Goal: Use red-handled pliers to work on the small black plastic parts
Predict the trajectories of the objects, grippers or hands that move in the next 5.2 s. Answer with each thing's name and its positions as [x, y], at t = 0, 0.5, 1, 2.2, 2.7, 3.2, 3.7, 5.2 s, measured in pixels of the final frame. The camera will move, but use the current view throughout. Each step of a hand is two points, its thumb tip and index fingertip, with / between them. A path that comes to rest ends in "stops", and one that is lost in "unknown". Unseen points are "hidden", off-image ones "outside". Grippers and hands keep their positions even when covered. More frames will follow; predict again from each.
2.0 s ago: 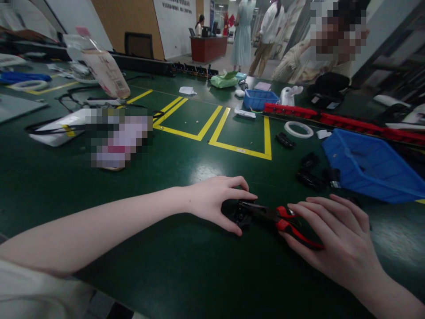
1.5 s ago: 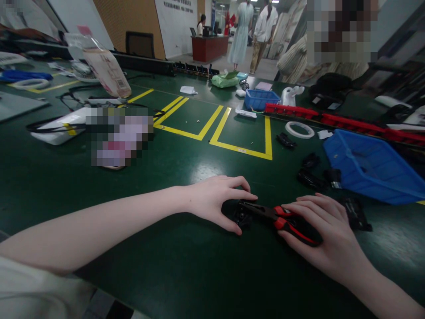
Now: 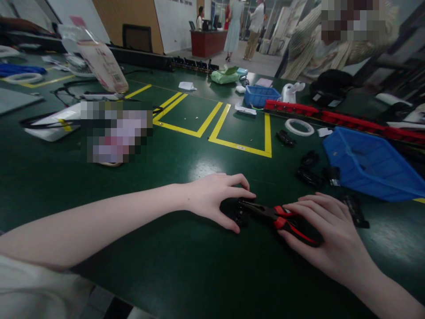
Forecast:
red-handled needle-nose pliers: [280, 217] [282, 216] [281, 219] [283, 214] [282, 211] [288, 209] [286, 208] [282, 212]
small black plastic part: [234, 211] [234, 211] [235, 211] [235, 210] [232, 203] [234, 205] [235, 199] [234, 202]
left hand: [236, 236]/[254, 197] [237, 235]/[254, 197] [238, 233]/[254, 196] [238, 230]/[254, 194] [234, 216]/[260, 186] [232, 218]/[259, 187] [239, 218]/[246, 190] [239, 217]/[252, 198]
right hand: [284, 227]/[285, 209] [287, 223]/[287, 203] [288, 229]/[289, 211] [286, 226]/[286, 204] [285, 221]/[287, 199] [290, 217]/[293, 195] [289, 218]/[292, 196] [287, 223]/[287, 201]

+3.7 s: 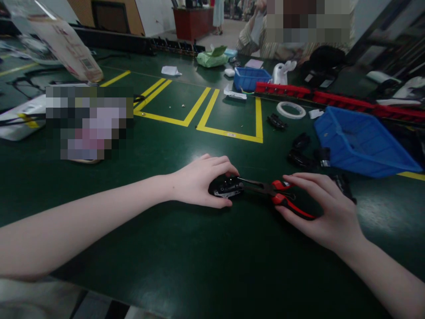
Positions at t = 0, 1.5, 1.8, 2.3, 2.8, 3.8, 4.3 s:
left hand: [231, 205]/[237, 178] [230, 205]/[244, 185] [230, 205]/[243, 186] [229, 203]/[242, 186] [228, 200]/[243, 183] [228, 199]/[234, 186] [227, 202]/[229, 188]
right hand: [280, 201]/[283, 179] [278, 206]/[278, 184] [281, 207]/[282, 186] [278, 205]/[279, 185] [279, 205]/[281, 183] [279, 205]/[279, 188] [278, 207]/[280, 189]

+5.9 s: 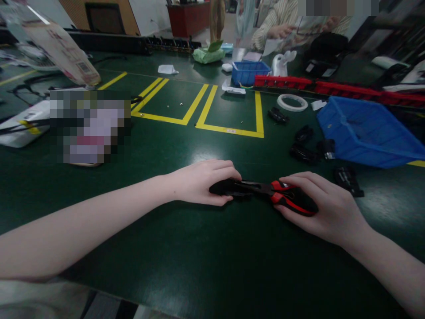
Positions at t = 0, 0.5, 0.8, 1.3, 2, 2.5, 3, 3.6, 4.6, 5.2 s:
left hand: [230, 197]/[240, 184] [231, 198]/[238, 183] [231, 197]/[238, 183] [230, 195]/[242, 177] [229, 194]/[245, 176] [230, 193]/[247, 172] [229, 195]/[235, 182] stops

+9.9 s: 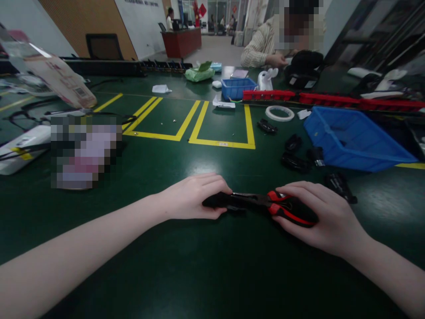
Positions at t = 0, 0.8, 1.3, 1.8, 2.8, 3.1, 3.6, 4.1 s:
red-handled needle-nose pliers: [274, 203] [274, 201] [275, 201] [278, 200] [279, 182] stops
left hand: [223, 209]/[229, 197] [223, 208]/[231, 197] [223, 209]/[230, 197] [223, 209]/[231, 195] [221, 212]/[231, 199] [221, 216]/[228, 200] [224, 214]/[232, 197] [221, 215]/[235, 191]
right hand: [278, 213]/[276, 193] [277, 213]/[277, 195] [279, 212]/[278, 194] [279, 211]/[279, 192] [280, 196]/[282, 175] [267, 172]/[264, 162] [251, 155]/[253, 157] [255, 189]/[242, 186]

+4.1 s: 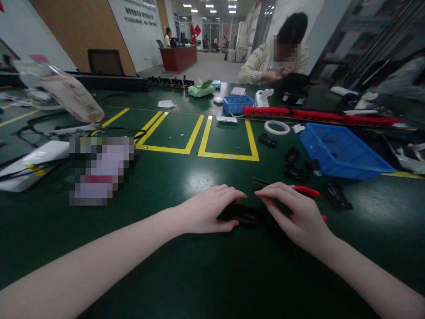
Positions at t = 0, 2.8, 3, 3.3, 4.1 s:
right hand: [268, 199]/[257, 197] [317, 174]/[306, 170] [310, 177]/[301, 169] [307, 180]/[301, 169] [285, 206]/[288, 183]

